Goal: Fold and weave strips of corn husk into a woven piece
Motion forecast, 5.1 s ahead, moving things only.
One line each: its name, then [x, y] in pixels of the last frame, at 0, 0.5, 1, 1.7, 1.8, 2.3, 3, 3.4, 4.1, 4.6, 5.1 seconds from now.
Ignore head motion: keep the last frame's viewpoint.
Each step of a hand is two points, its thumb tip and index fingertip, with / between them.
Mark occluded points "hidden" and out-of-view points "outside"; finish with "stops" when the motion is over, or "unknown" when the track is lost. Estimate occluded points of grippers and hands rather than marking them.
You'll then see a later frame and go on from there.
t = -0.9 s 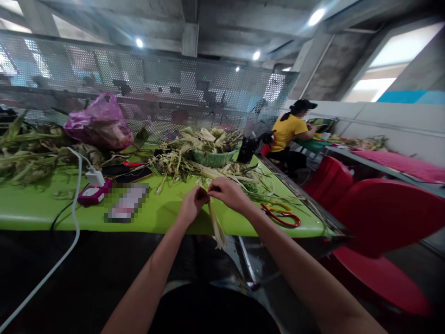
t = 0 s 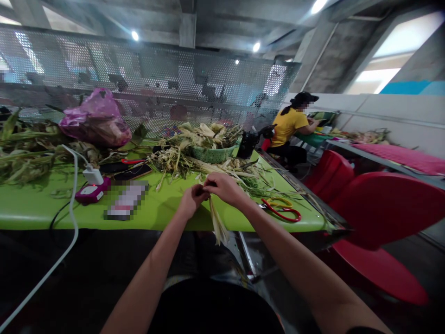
pale corn husk strip bundle: [215, 214] [210, 216] [211, 216] [205, 213] [206, 213] [206, 213] [203, 213] [205, 209] [207, 212] [207, 214] [206, 216]
left hand: [211, 193]/[206, 193] [209, 191]/[205, 192] [209, 194]/[206, 192] [206, 192]/[210, 188] [205, 192]/[209, 188] [204, 191]/[208, 189] [207, 192]/[212, 191] [206, 189]/[205, 188] [204, 187]/[202, 187] [207, 188]/[204, 188] [207, 188]/[202, 188]
right hand: [206, 187]/[206, 188] [212, 193]/[211, 191] [213, 194]/[211, 194] [214, 191]/[208, 189] [213, 191]/[208, 189] [212, 190]/[209, 188] [214, 194]/[211, 191] [217, 191]/[216, 190] [217, 192]/[217, 191] [218, 188]/[216, 183] [213, 194]/[210, 190]

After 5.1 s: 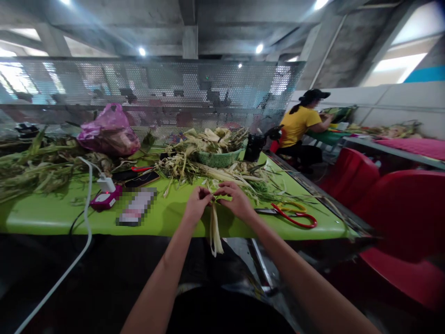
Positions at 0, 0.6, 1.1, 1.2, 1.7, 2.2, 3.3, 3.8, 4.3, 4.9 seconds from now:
left hand: [214, 194]/[209, 193] [218, 199]/[216, 197] [222, 201]/[216, 199] [220, 199]/[216, 199] [217, 198]/[214, 196] [216, 197]/[215, 195] [216, 198]/[217, 197] [218, 198]/[217, 198] [217, 197]/[215, 195] [215, 194]/[214, 193]

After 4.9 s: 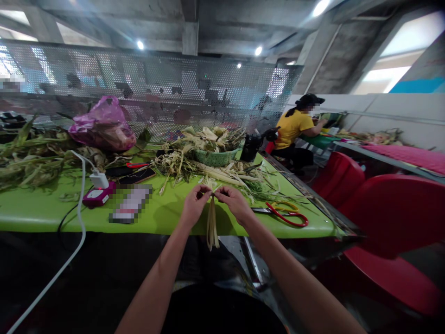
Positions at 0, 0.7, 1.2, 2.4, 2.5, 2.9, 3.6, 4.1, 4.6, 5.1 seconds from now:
pale corn husk strip bundle: [212, 217] [203, 213] [204, 214] [210, 213] [209, 213] [204, 214] [213, 212] [209, 212] [204, 214] [201, 211]
left hand: [211, 192]/[210, 191] [205, 188]/[203, 191] [208, 190]/[206, 191] [213, 194]/[212, 193] [213, 194]/[212, 191] [214, 197]/[214, 196] [210, 193]/[206, 193] [211, 194]/[207, 196] [210, 195]/[208, 197] [202, 191]/[200, 192]
right hand: [215, 193]/[217, 196] [213, 195]/[211, 195] [213, 197]/[212, 197] [215, 195]/[213, 196] [215, 194]/[213, 196] [216, 194]/[214, 196] [213, 198]/[214, 197] [217, 196]/[217, 198] [229, 195]/[227, 192] [295, 221]/[278, 210]

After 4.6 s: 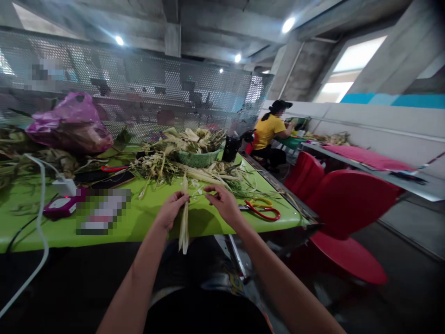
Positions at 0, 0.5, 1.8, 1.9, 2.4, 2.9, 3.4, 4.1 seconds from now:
pale corn husk strip bundle: [185, 215] [182, 213] [200, 210] [201, 209] [205, 209] [197, 208] [192, 193] [195, 198]
red-handled scissors: [257, 211] [252, 209] [222, 223] [221, 221] [217, 217] [227, 204] [239, 218] [239, 218]
left hand: [191, 196]/[189, 198] [183, 193]/[181, 194] [192, 188]/[192, 193] [194, 188]/[194, 194] [199, 189]/[198, 194] [192, 189]/[190, 191] [197, 191]/[196, 194] [193, 195]/[193, 198]
right hand: [210, 195]/[208, 192] [269, 215]/[254, 206] [219, 223]/[215, 217] [218, 221]/[215, 215] [214, 213]/[217, 217] [234, 209]/[229, 199] [204, 206]/[202, 198] [217, 200]/[210, 199]

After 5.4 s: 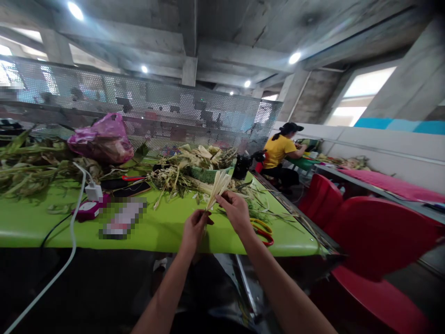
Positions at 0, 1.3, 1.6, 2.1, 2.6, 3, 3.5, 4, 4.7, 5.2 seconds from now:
pale corn husk strip bundle: [216, 191] [199, 201] [198, 205] [201, 204] [204, 209] [207, 211] [210, 223] [203, 215] [199, 212] [203, 204]
left hand: [210, 211]/[211, 215] [198, 209]/[200, 212] [196, 209]/[197, 210] [200, 212]/[203, 213] [204, 216]/[207, 218] [207, 216]/[210, 220] [211, 221]/[210, 228] [203, 217]/[204, 213] [200, 215]/[201, 211] [204, 206]/[207, 205]
right hand: [217, 196]/[217, 200] [211, 200]/[213, 204] [205, 212]/[205, 213] [210, 208]/[209, 203] [206, 210]/[212, 216] [207, 204]/[207, 206] [203, 217]/[200, 218] [210, 213]/[208, 211] [212, 211]/[208, 208] [208, 206]/[204, 201]

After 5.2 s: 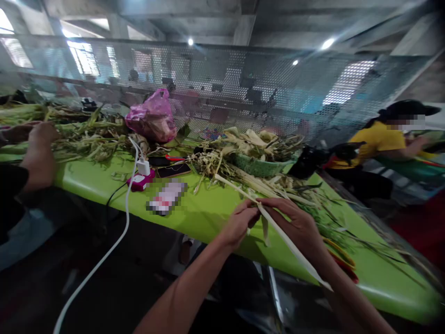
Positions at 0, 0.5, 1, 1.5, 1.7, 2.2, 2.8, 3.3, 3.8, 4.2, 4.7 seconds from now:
pale corn husk strip bundle: [260, 206] [271, 180] [267, 181] [264, 182] [267, 182] [263, 177] [262, 180] [265, 182] [270, 182] [275, 181] [266, 180]
left hand: [264, 209]/[266, 208] [272, 168]/[270, 177] unknown
right hand: [268, 210]/[260, 202] [275, 178]/[275, 177] unknown

